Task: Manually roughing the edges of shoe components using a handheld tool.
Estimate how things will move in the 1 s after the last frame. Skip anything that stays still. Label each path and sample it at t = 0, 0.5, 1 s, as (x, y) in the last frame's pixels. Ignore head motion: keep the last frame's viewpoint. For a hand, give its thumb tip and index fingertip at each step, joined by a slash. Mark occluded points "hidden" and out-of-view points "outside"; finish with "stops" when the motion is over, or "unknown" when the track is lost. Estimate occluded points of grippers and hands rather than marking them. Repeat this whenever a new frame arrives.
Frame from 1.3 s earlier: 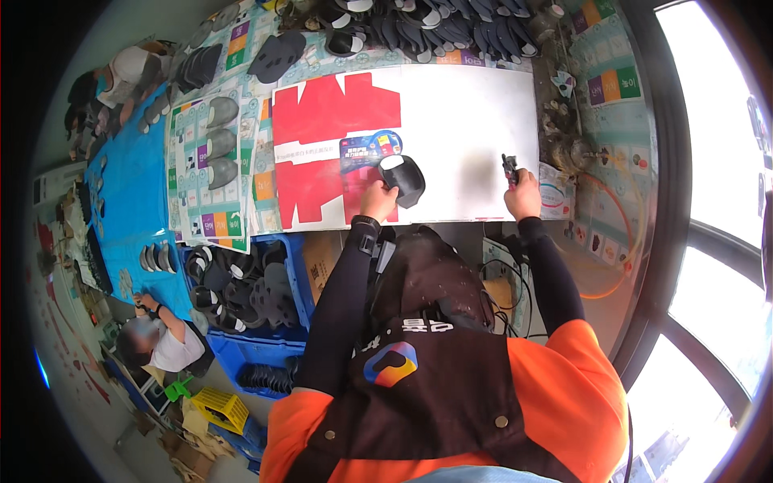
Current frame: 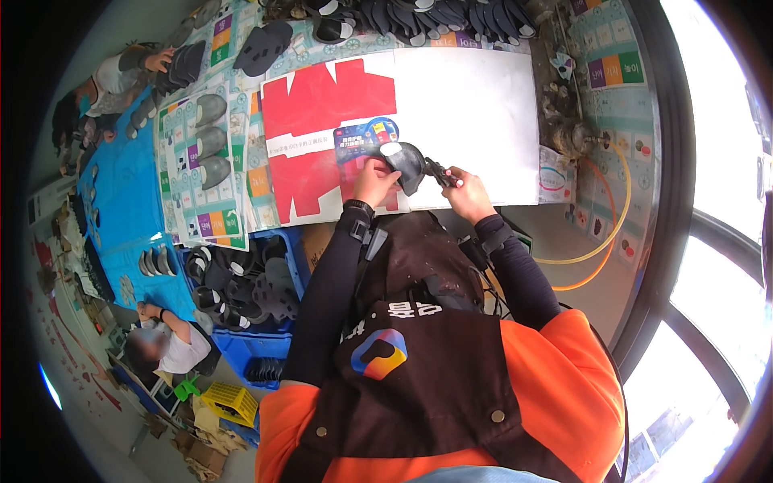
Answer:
black handheld spray gun with hoses: (441, 174) (444, 190) (441, 197)
right hand: (449, 184)/(447, 177) (456, 200)/(454, 195) (455, 209)/(451, 201)

